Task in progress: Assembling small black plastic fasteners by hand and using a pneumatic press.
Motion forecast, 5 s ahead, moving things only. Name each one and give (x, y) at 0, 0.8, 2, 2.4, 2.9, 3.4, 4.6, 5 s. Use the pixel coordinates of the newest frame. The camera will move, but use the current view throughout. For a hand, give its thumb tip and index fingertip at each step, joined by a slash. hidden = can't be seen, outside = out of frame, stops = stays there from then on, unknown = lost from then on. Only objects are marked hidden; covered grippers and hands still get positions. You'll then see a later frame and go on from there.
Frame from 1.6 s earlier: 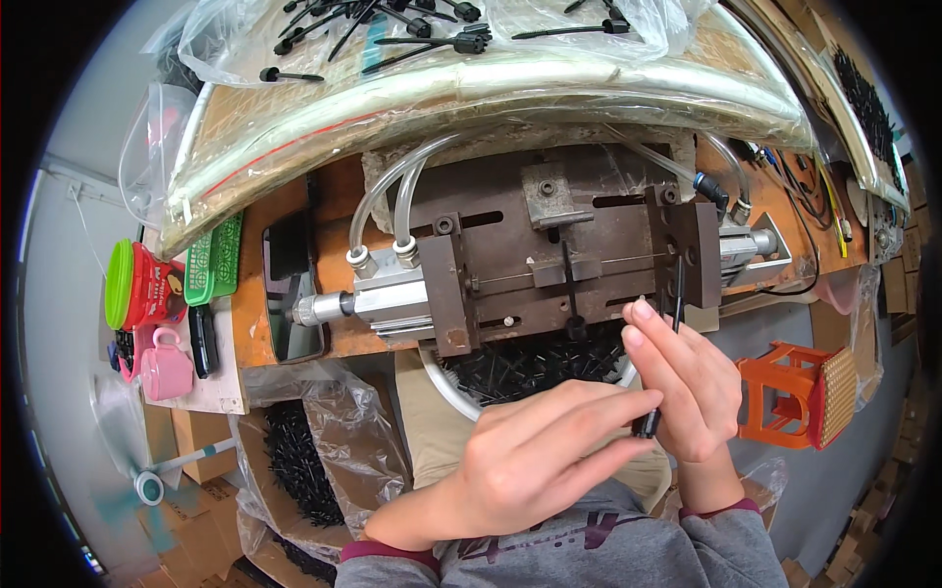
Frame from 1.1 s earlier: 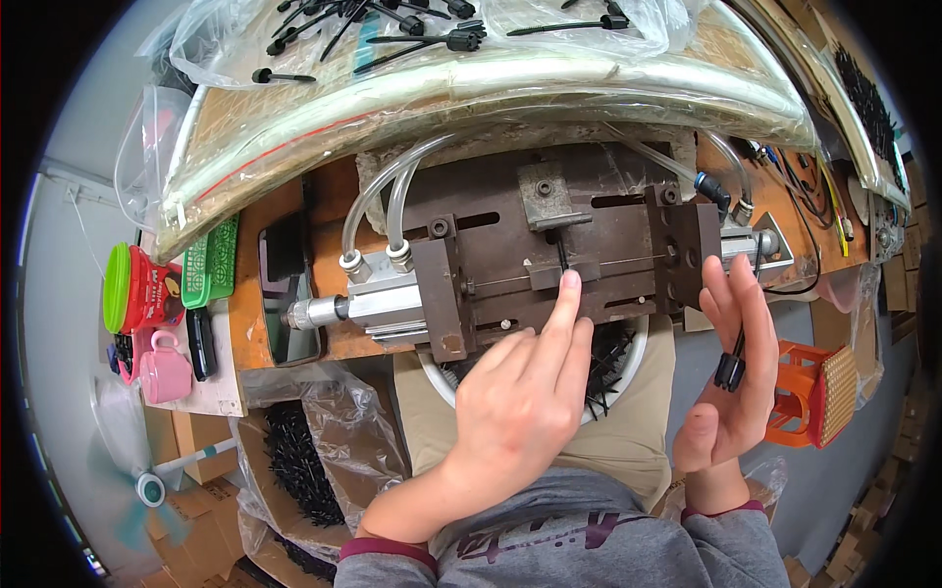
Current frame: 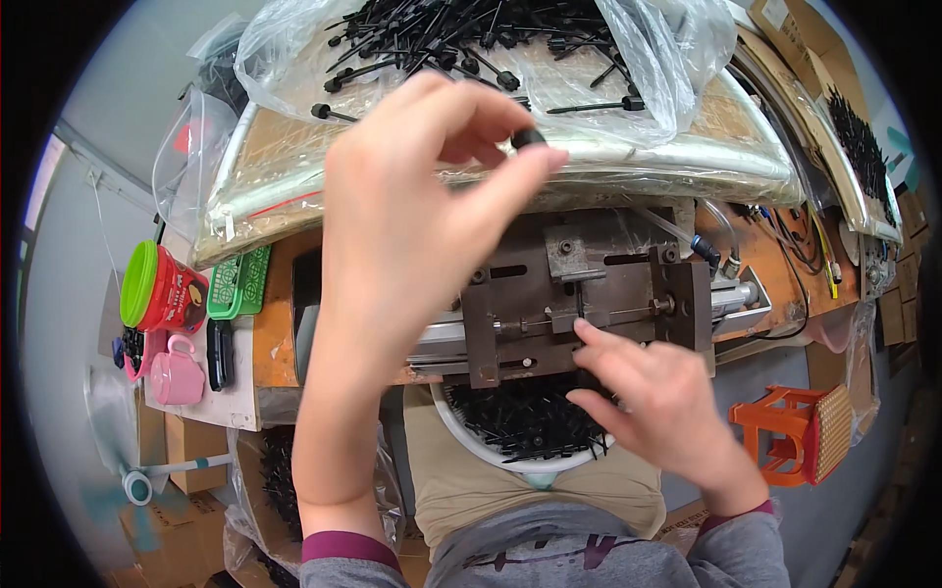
black plastic fastener: (525, 140) (582, 311) hidden hidden hidden hidden hidden hidden
black plastic fastener: (598, 107) (575, 90) (578, 305) hidden hidden hidden hidden hidden
black plastic fastener: hidden (477, 116) (539, 152) (547, 287) (576, 304) hidden hidden hidden
black plastic fastener: hidden hidden (536, 91) (536, 91) (553, 113) (602, 330) hidden hidden
black plastic fastener: hidden hidden hidden hidden hidden hidden (486, 259) (476, 309)
black plastic fastener: hidden hidden hidden hidden hidden hidden (584, 73) (503, 301)
left hand: (536, 164)/(514, 132) (583, 402)/(585, 380) (547, 176)/(521, 146) (542, 398)/(559, 357) (578, 395)/(580, 370) (504, 126)/(473, 100) (514, 352)/(498, 310) (512, 409)/(487, 368)
right hand: (594, 381)/(597, 364) (629, 104)/(588, 84) (595, 397)/(593, 375) (590, 348)/(598, 324) (577, 129)/(560, 110) (610, 396)/(616, 377) (626, 119)/(593, 93) (547, 381)/(524, 335)

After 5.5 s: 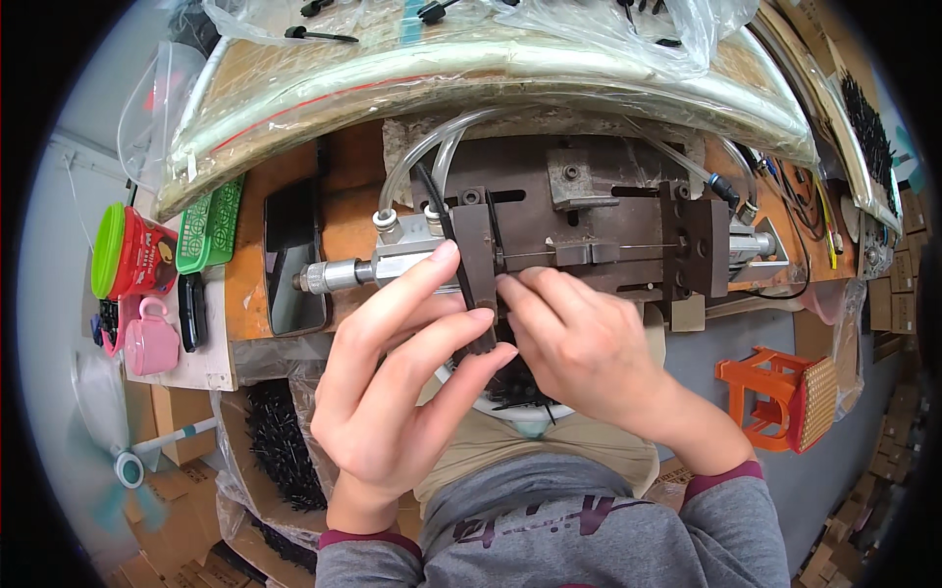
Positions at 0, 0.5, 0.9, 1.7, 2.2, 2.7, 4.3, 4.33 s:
black plastic fastener: (450, 243) (468, 272) (509, 270) (591, 388) (607, 359) (603, 361) (583, 237) (586, 236)
black plastic fastener: (496, 247) (528, 363) (583, 238) hidden hidden hidden hidden hidden
left hand: (498, 355)/(471, 316) (515, 380)/(487, 339) (537, 368)/(527, 323) (563, 443)/(574, 413) (574, 437)/(576, 411) (562, 435)/(575, 406) (587, 334)/(588, 305) (587, 335)/(588, 306)
right hand: (527, 328)/(514, 284) (559, 411)/(551, 383) (600, 342)/(596, 315) (647, 242)/(617, 258) (643, 276)/(606, 311) (629, 309)/(596, 329) outside outside

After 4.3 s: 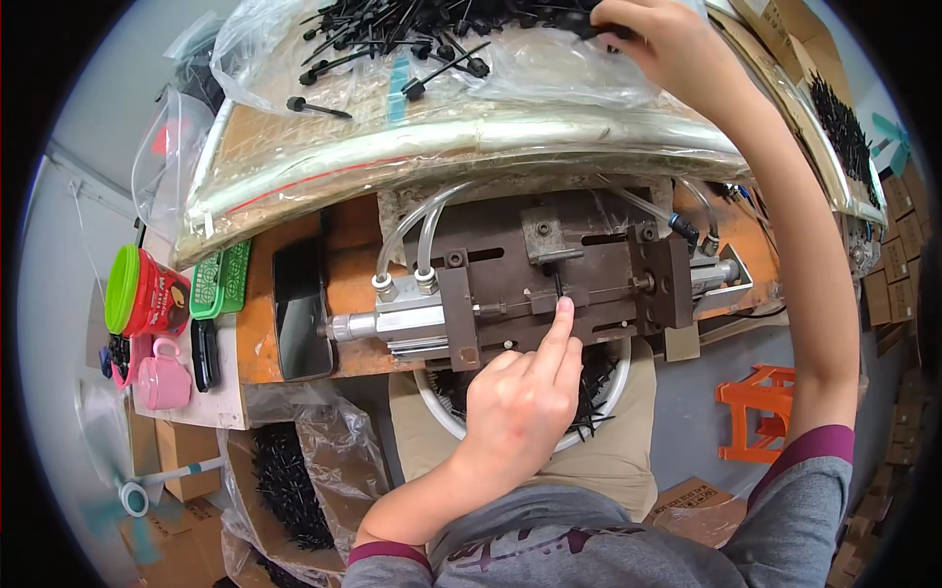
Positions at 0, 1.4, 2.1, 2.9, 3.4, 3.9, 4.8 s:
black plastic fastener: (596, 29) (647, 333) (556, 289) hidden hidden hidden hidden
black plastic fastener: (567, 38) (684, 323) (674, 299) (557, 288) hidden hidden hidden
black plastic fastener: (445, 69) (445, 69) (445, 69) (444, 72) (559, 284) (558, 287) hidden
black plastic fastener: hidden hidden hidden hidden hidden (474, 103) (550, 175)
black plastic fastener: hidden hidden hidden hidden hidden (468, 74) (558, 160)
left hand: (567, 372)/(565, 346) (573, 380)/(575, 348) (565, 378)/(563, 351) (425, 94)/(417, 69) (557, 385)/(570, 344) (566, 372)/(565, 347) (602, 280)/(617, 225)
right hand: (619, 39)/(613, 29) (624, 327)/(645, 332) (737, 327)/(667, 258) (581, 372)/(579, 362) (458, 59)/(464, 38) (519, 102)/(498, 87) (614, 228)/(588, 194)

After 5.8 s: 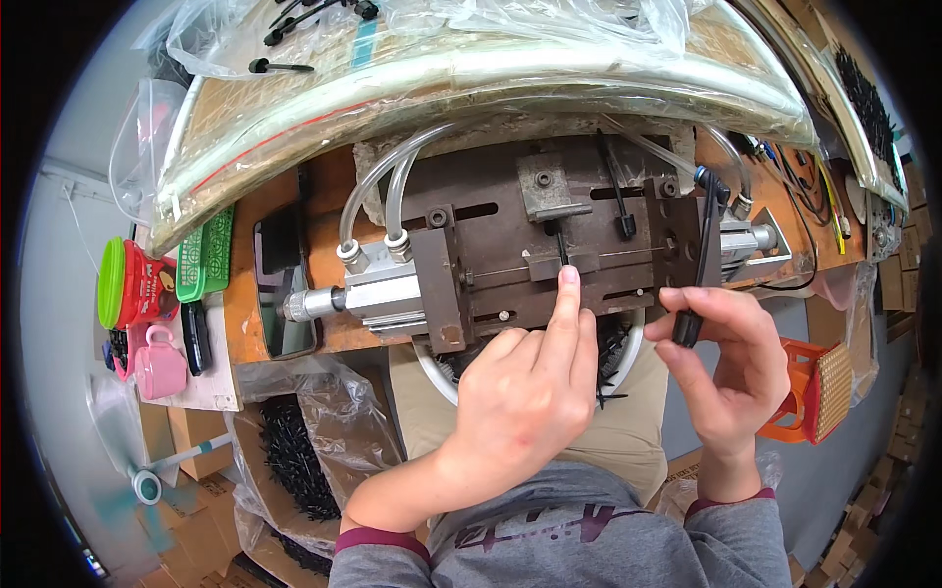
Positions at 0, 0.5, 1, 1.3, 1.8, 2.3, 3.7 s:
black plastic fastener: (562, 251) (564, 272) hidden hidden hidden hidden hidden
black plastic fastener: (699, 272) (612, 293) hidden hidden hidden hidden hidden
black plastic fastener: (617, 191) (617, 191) (617, 191) (609, 213) (595, 248) (554, 242) hidden
left hand: (572, 352)/(571, 317) (562, 384)/(566, 356) (594, 211)/(612, 193) (614, 209)/(607, 206) (572, 384)/(592, 339) (559, 345)/(565, 318) (436, 361)/(415, 347)
right hand: (656, 344)/(685, 291) (618, 359)/(621, 331) (584, 356)/(580, 335) (588, 396)/(583, 376) (628, 388)/(635, 360) (608, 408)/(612, 385) (548, 388)/(546, 347)

